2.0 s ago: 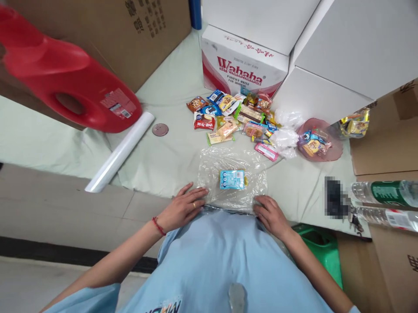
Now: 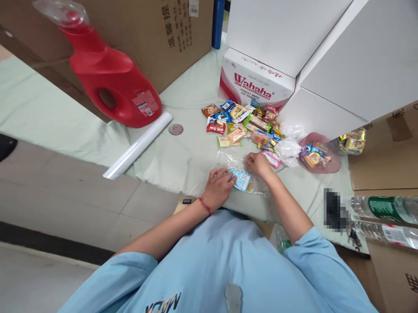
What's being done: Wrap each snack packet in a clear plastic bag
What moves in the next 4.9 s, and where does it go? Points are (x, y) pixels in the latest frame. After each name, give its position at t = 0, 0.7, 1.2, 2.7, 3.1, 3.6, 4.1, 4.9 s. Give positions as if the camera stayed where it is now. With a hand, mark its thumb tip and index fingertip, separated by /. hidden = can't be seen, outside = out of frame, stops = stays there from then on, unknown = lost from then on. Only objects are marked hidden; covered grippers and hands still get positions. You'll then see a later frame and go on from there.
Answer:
blue and yellow snack packet stack: (240, 180) (235, 182) (235, 183) (239, 179) (238, 179) (231, 174) (232, 174) (258, 190)
clear plastic wrap sheet: (242, 177) (239, 180) (241, 182) (251, 181) (249, 182) (232, 174) (231, 173) (263, 189)
left hand: (231, 183)/(239, 180) (222, 169)/(226, 163) (229, 172)/(229, 173) (236, 191)/(242, 182) (232, 193)/(242, 182) (230, 196)/(239, 189) (214, 196)/(222, 196) (238, 191)/(235, 186)
right hand: (246, 162)/(246, 161) (239, 189)/(230, 181) (239, 189)/(228, 182) (250, 204)/(242, 197) (257, 188)/(258, 183) (233, 171)/(231, 173) (228, 180)/(231, 171) (258, 192)/(256, 183)

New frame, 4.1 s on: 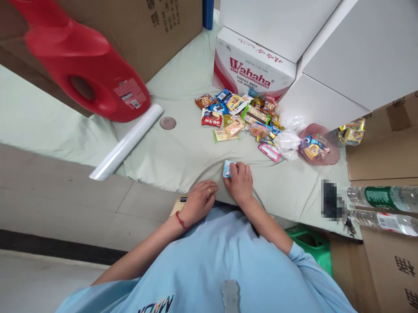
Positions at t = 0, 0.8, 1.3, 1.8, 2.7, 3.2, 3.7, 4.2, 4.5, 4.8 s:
blue and yellow snack packet stack: (231, 170) (249, 188) (329, 153) (327, 154) (322, 156) stops
clear plastic wrap sheet: (231, 170) (249, 188) (329, 153) (327, 154) (322, 156) stops
clear plastic wrap sheet: hidden hidden hidden hidden (267, 186) (231, 183) (222, 181) (227, 176) (239, 176) (238, 180)
crumpled clear plastic wad: hidden hidden hidden hidden (287, 155) (287, 155) (307, 143) (289, 136) stops
left hand: (213, 193)/(221, 192) (237, 187)/(234, 182) (206, 178)/(209, 175) (205, 178)/(210, 175) (211, 181)/(215, 182) (230, 184)/(227, 187) (220, 185)/(218, 182) (219, 178)/(220, 177) (228, 179)/(227, 175) (236, 177)/(231, 177)
right hand: (227, 176)/(230, 166) (258, 187)/(256, 178) (343, 144)/(340, 143) (319, 151)/(324, 154) (272, 191)/(272, 188) (255, 186)/(252, 181) (298, 150)/(304, 141) (250, 168)/(250, 157) (245, 178)/(242, 177) (247, 183)/(241, 180)

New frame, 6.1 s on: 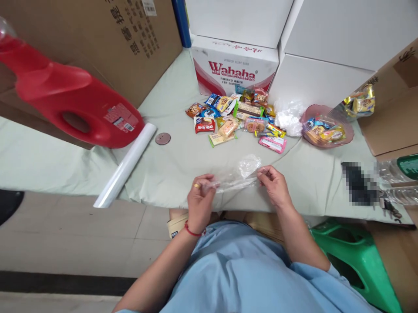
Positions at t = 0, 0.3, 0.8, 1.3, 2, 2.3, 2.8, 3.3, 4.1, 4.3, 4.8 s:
clear plastic wrap sheet: (238, 177) (228, 189) (232, 186) (231, 181) (233, 179) (234, 178) (249, 179) (238, 180) stops
pale orange pastry packet: (228, 128) (228, 128) (228, 128) (228, 128) (228, 128) (228, 128) (228, 128) (228, 128) (228, 128) (228, 128) (248, 139)
left hand: (216, 187)/(212, 187) (188, 190)/(182, 173) (211, 169)/(214, 173) (203, 167)/(211, 178) (203, 165)/(201, 170) (213, 165)/(208, 168) (216, 172)/(222, 173) (203, 170)/(206, 171) (223, 168)/(226, 158) stops
right hand: (257, 174)/(259, 175) (256, 180)/(258, 183) (258, 176)/(261, 178) (254, 190)/(257, 170) (264, 162)/(266, 170) (263, 165)/(264, 172) (276, 148)/(271, 147) (238, 143)/(239, 146) (244, 149)/(238, 150) (234, 128)/(225, 123) (249, 135)/(243, 139)

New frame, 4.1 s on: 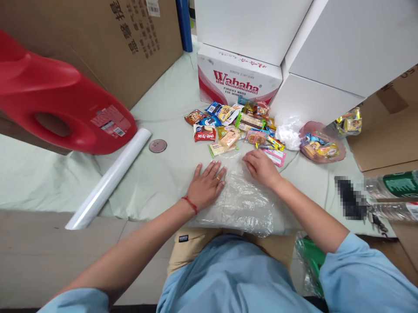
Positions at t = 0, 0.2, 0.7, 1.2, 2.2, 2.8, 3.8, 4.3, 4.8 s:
pale orange pastry packet: (229, 138) (229, 138) (250, 152) (247, 186) (256, 199) (240, 183) (234, 186) stops
light blue snack packet: hidden hidden hidden hidden hidden hidden (272, 126) (249, 171) (238, 186)
right hand: (246, 162)/(240, 162) (237, 139)/(227, 134) (253, 149)/(246, 152) (247, 182)/(246, 172) (258, 204)/(253, 196) (241, 193)/(233, 183) (274, 130)/(273, 130) (260, 165)/(259, 166) (243, 196)/(234, 174)

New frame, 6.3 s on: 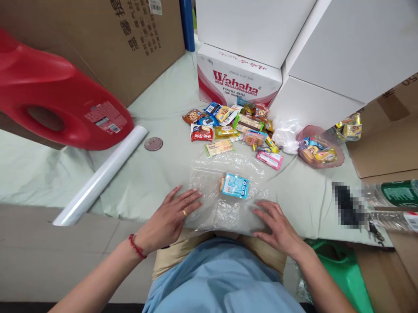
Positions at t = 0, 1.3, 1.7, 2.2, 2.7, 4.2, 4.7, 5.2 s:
clear plastic wrap sheet: (227, 196) (224, 178) (225, 178) (236, 178) (234, 176) (231, 184) (240, 180) (236, 183)
light blue snack packet: (235, 186) (235, 186) (235, 186) (239, 184) (239, 183) (234, 182) (238, 177) (234, 181)
left hand: (181, 217)/(204, 203) (190, 172)/(189, 179) (206, 224)/(217, 220) (230, 187)/(234, 178) (229, 188)/(234, 178) (214, 180)/(215, 171) (231, 183)/(233, 181) (231, 192)/(236, 179)
right hand: (256, 229)/(252, 212) (250, 178)/(255, 182) (250, 178)/(254, 182) (269, 173)/(270, 179) (235, 163)/(236, 158) (232, 194)/(220, 191) (235, 199)/(224, 199) (256, 186)/(255, 185)

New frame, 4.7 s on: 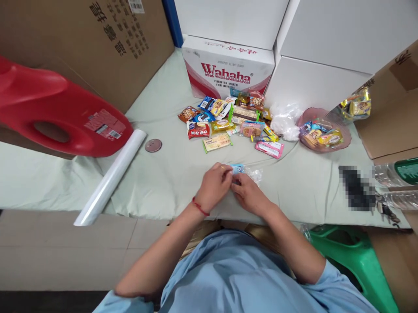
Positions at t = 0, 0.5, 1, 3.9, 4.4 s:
clear plastic wrap sheet: (240, 172) (237, 176) (223, 170) (309, 128) (309, 128)
light blue snack packet: (236, 169) (234, 174) (222, 170) (314, 129) (314, 129)
left hand: (229, 175)/(232, 174) (231, 184)/(235, 171) (229, 189)/(234, 182) (204, 192)/(209, 187) unknown
right hand: (236, 190)/(225, 191) (256, 176)/(255, 176) (227, 162)/(227, 167) (355, 113)/(349, 115) (348, 110)/(349, 110)

